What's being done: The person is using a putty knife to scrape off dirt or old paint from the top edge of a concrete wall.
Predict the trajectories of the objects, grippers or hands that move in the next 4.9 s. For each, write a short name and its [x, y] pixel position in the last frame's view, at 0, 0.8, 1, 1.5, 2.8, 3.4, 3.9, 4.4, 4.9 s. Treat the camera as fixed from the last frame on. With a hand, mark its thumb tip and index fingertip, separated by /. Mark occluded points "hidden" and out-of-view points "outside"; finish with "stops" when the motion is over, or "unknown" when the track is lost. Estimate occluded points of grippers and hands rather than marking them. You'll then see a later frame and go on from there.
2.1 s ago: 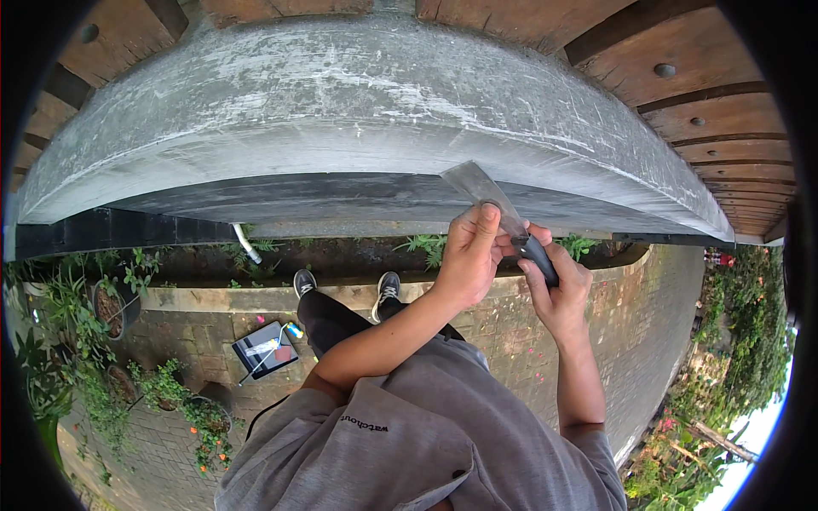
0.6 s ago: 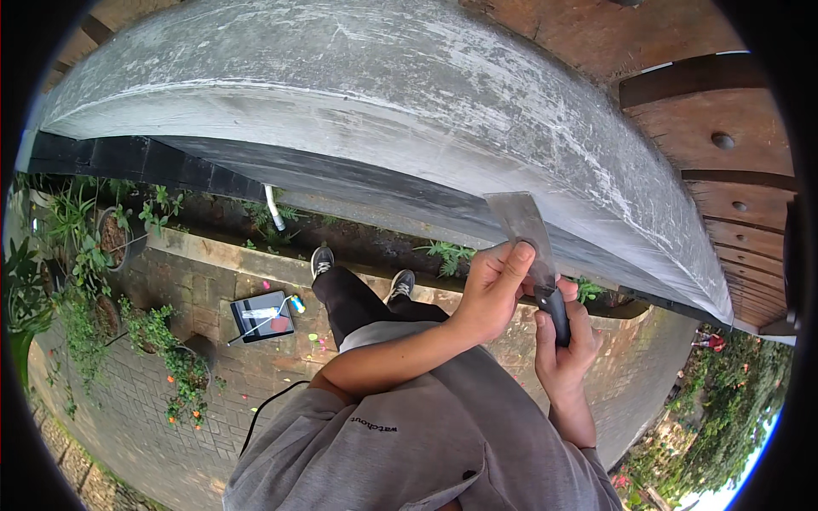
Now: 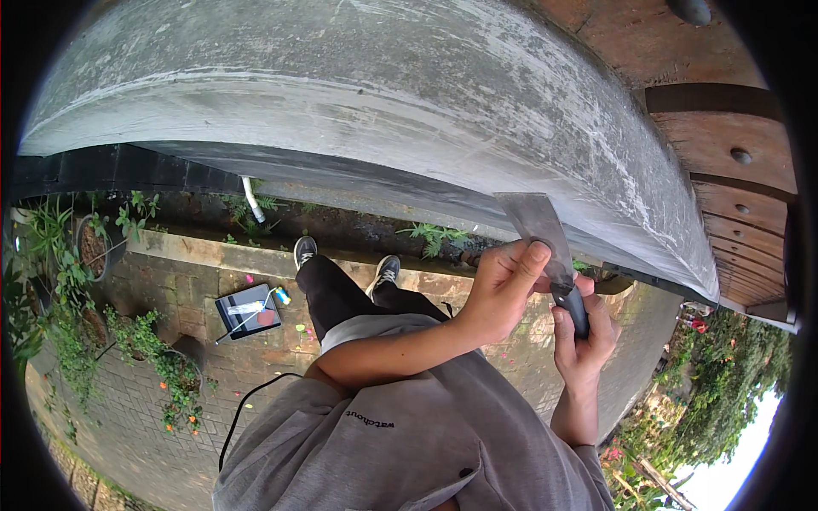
putty knife with black handle: [553, 261] [409, 200] [297, 179] [117, 143] [345, 181] [337, 186] [305, 179] [268, 184] [327, 196]
left hand: [534, 245]/[566, 272] [357, 184]/[418, 209] [246, 162]/[310, 190] [103, 140]/[134, 134] [266, 157]/[333, 187] [250, 164]/[311, 197] [235, 159]/[298, 187] [224, 177]/[288, 196] [252, 177]/[312, 207]
right hand: [559, 306]/[572, 287] [436, 271]/[451, 222] [330, 254]/[348, 212] [135, 190]/[139, 161] [382, 278]/[407, 230] [378, 282]/[405, 232] [343, 272]/[369, 222] [311, 268]/[318, 224] [363, 293]/[386, 229]

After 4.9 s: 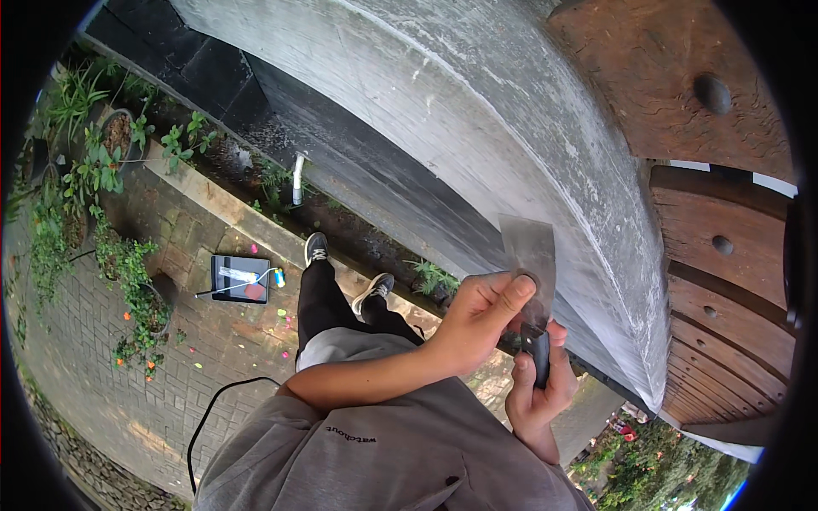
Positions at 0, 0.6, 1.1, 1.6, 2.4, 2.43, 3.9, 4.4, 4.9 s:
putty knife with black handle: [536, 299] [526, 294] [554, 298] [538, 283] [427, 187] [435, 196] [269, 81] [318, 100] [313, 86]
left hand: [519, 275]/[538, 308] [514, 267]/[535, 294] [543, 276]/[558, 312] [515, 240]/[544, 286] [383, 137]/[443, 191] [395, 149]/[453, 206] [247, 51]/[298, 83] [281, 54]/[344, 101] [265, 35]/[330, 76]
right hand: [515, 354]/[544, 324] [509, 344]/[531, 318] [536, 358]/[566, 328] [521, 343]/[549, 309] [431, 269]/[455, 232] [434, 280]/[457, 245] [283, 165]/[304, 118] [335, 204]/[367, 153] [316, 162]/[342, 112]

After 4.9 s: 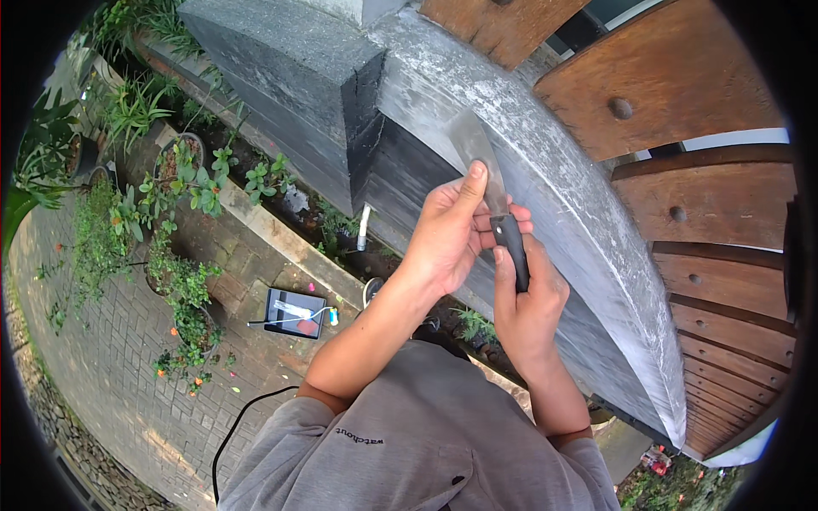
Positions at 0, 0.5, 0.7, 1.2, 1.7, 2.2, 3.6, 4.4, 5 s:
putty knife with black handle: [493, 195] [432, 144] [479, 224] [492, 247] [617, 370] [617, 338] [637, 368] [627, 361] [627, 360]
left hand: [464, 152]/[497, 188] [414, 125]/[454, 157] [462, 186]/[486, 219] [476, 223]/[497, 246] [620, 367]/[622, 379] [617, 335]/[623, 347] [636, 365]/[643, 378] [629, 356]/[633, 372] [630, 356]/[633, 371]
right hand: [495, 240]/[508, 213] [455, 216]/[472, 190] [484, 264]/[492, 251] [495, 297]/[509, 276] [604, 395]/[608, 387] [614, 369]/[620, 361] [631, 390]/[638, 381] [616, 387]/[627, 372] [611, 384]/[619, 372]

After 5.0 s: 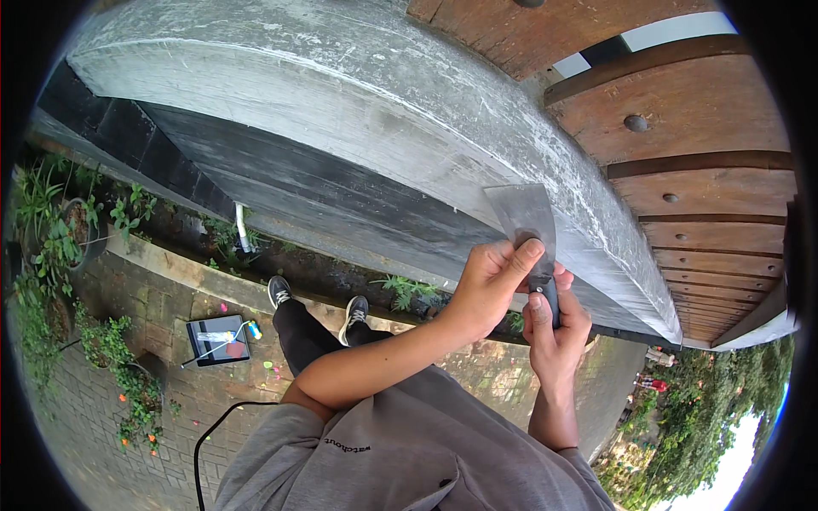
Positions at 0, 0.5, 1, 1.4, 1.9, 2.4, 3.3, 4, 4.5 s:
putty knife with black handle: [536, 253] [518, 227] [477, 206] [428, 195] [433, 198] [439, 198] [420, 211] [412, 211] [397, 218]
left hand: [530, 242]/[552, 266] [510, 221]/[544, 245] [464, 195]/[507, 226] [411, 183]/[462, 217] [415, 181]/[463, 214] [419, 178]/[463, 215] [392, 190]/[440, 227] [393, 196]/[430, 223] [371, 200]/[410, 227]
right hand: [528, 299]/[537, 277] [534, 274]/[546, 238] [503, 259]/[508, 219] [452, 256]/[461, 214] [449, 261]/[468, 234] [452, 264]/[468, 224] [434, 278]/[446, 244] [434, 264]/[443, 225] [401, 273]/[413, 242]

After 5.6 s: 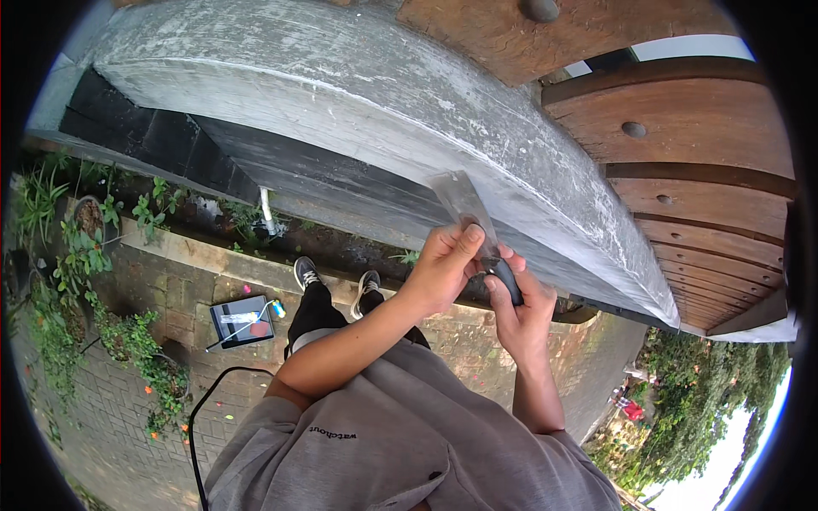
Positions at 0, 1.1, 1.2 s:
putty knife with black handle: [479, 234] [438, 208] [440, 209]
left hand: [471, 228]/[500, 251] [440, 213]/[473, 234] [434, 212]/[470, 234]
right hand: [488, 276]/[497, 257] [463, 264]/[472, 243] [461, 264]/[469, 243]

